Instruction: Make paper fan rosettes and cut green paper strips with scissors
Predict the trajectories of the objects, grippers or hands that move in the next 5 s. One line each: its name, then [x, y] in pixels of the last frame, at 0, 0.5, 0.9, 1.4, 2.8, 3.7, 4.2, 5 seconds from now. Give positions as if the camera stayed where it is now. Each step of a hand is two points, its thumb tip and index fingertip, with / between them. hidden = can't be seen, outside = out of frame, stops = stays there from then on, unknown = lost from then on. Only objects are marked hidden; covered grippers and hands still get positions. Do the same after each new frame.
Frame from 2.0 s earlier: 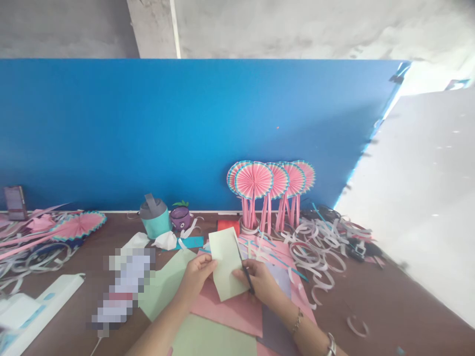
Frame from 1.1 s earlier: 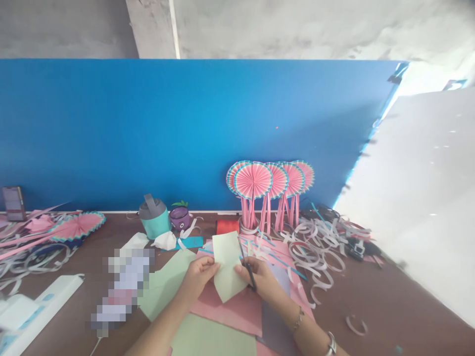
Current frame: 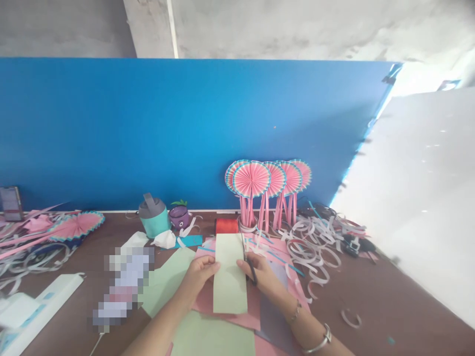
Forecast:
pale green paper piece: [230, 273] [233, 276] [234, 275] [220, 255] [206, 243] stops
black-handled scissors: [246, 259] [248, 258] [248, 257] [247, 255] [236, 272] stops
left hand: [223, 264]/[222, 269] [227, 267]/[225, 272] [226, 266]/[225, 271] [211, 252]/[210, 256] [197, 243]/[199, 244] stops
right hand: [235, 261]/[245, 272] [238, 258]/[238, 267] [238, 257]/[242, 268] [238, 255]/[241, 267] [227, 287]/[229, 283] [227, 288]/[229, 283] [228, 287]/[230, 285] [232, 283]/[235, 285]

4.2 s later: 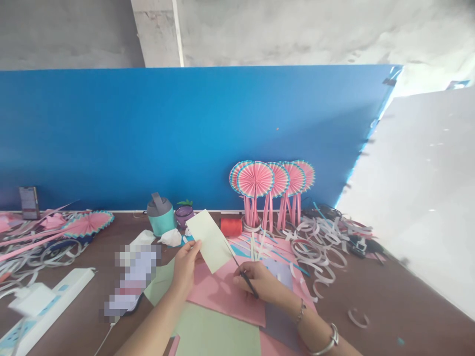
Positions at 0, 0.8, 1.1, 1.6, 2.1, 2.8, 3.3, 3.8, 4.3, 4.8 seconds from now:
pale green paper piece: [210, 241] [209, 241] [209, 241] [212, 243] [218, 246] [218, 245] [218, 245] [221, 249] [225, 251] [225, 252]
left hand: [202, 241]/[204, 242] [202, 241]/[204, 243] [202, 241]/[204, 243] [204, 242]/[206, 244] [211, 246]/[211, 250] [210, 246]/[211, 247] [210, 246]/[210, 248] [214, 247]/[214, 251] [219, 250]/[218, 255] [219, 250]/[218, 255]
right hand: [233, 284]/[235, 283] [237, 280]/[240, 283] [237, 281]/[239, 283] [234, 282]/[238, 282] [234, 280]/[237, 280] [238, 279]/[240, 279] [238, 279]/[240, 278] [238, 282]/[239, 277] [233, 275]/[240, 273] [232, 273]/[243, 274]

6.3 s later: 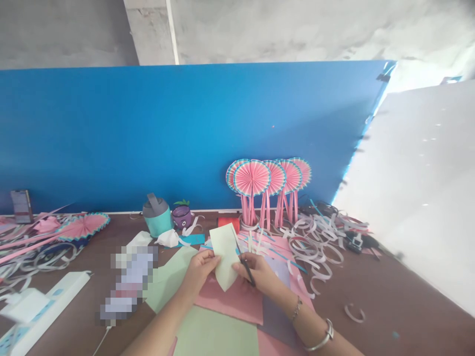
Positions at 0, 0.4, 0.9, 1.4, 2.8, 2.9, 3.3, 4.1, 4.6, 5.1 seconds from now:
pale green paper piece: [226, 255] [226, 255] [227, 256] [226, 256] [206, 240] stops
black-handled scissors: [243, 260] [243, 258] [244, 258] [243, 258] [242, 263] [239, 269] stops
left hand: [222, 256]/[222, 260] [223, 258]/[223, 261] [224, 259]/[226, 261] [225, 259]/[225, 263] [200, 241]/[201, 242] stops
right hand: [231, 268]/[236, 267] [231, 266]/[237, 266] [232, 265]/[237, 265] [232, 263]/[238, 266] [232, 275]/[231, 272] [230, 283]/[230, 277] [227, 286]/[229, 280] [228, 287]/[230, 278] [231, 285]/[231, 279] [234, 283]/[232, 280]

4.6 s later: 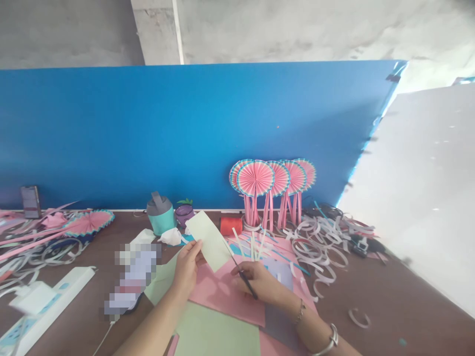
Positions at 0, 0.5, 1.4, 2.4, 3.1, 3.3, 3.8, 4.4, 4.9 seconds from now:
pale green paper piece: [209, 241] [209, 241] [209, 241] [216, 246] [217, 247] [217, 247] [218, 248] [222, 252] [225, 256]
left hand: [204, 241]/[204, 243] [203, 240]/[202, 242] [204, 241]/[204, 241] [215, 248]/[213, 243] [216, 249]/[214, 242] [215, 250]/[214, 243] [216, 249]/[215, 243] [218, 251]/[218, 245] [224, 256]/[224, 245]
right hand: [233, 286]/[233, 280] [236, 283]/[234, 281] [239, 279]/[237, 282] [238, 282]/[235, 278] [238, 281]/[236, 276] [237, 280]/[233, 273] [240, 280]/[233, 267] [239, 281]/[239, 251] [238, 279]/[245, 245]

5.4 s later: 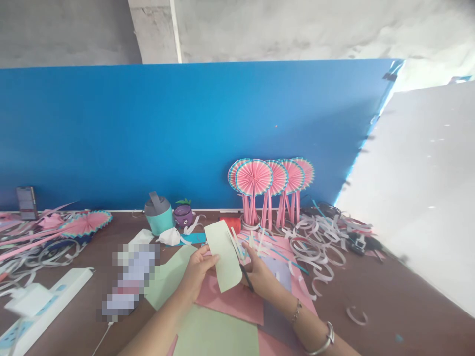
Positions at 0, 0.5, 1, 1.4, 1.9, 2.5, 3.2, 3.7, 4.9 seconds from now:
pale green paper piece: [223, 255] [223, 256] [223, 257] [228, 260] [228, 260] [229, 260] [230, 260] [229, 261] [205, 240]
black-handled scissors: [241, 265] [242, 265] [241, 265] [242, 262] [242, 261] [242, 261] [243, 260] [248, 257] [241, 265]
left hand: [223, 255]/[223, 245] [223, 255]/[223, 244] [220, 250]/[224, 254] [225, 256]/[230, 259] [226, 256]/[232, 259] [227, 258]/[232, 261] [229, 260]/[234, 263] [227, 257]/[232, 262] [202, 240]/[206, 239]
right hand: [237, 278]/[243, 245] [239, 276]/[241, 246] [235, 276]/[240, 247] [235, 267]/[242, 245] [235, 266]/[242, 245] [237, 269]/[241, 244] [240, 268]/[242, 243] [240, 259]/[247, 243] [232, 273]/[233, 269]

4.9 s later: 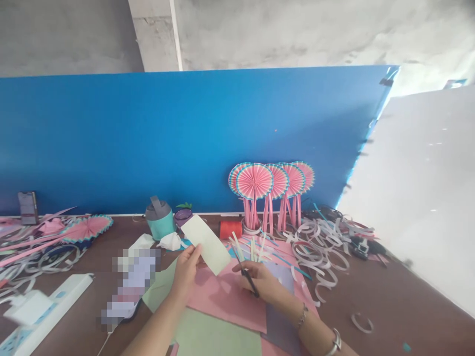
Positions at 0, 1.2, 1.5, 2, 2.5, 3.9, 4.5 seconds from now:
pale green paper piece: [206, 244] [207, 245] [207, 246] [207, 245] [207, 246] [216, 252] [219, 255]
left hand: [203, 245]/[207, 244] [204, 245]/[209, 244] [204, 245]/[208, 244] [203, 245]/[208, 245] [204, 246]/[208, 246] [213, 249]/[217, 251] [217, 252]/[222, 251]
right hand: [234, 279]/[234, 274] [231, 292]/[232, 288] [234, 290]/[233, 287] [239, 288]/[236, 288] [238, 291]/[235, 288] [234, 289]/[235, 286] [234, 289]/[237, 286]

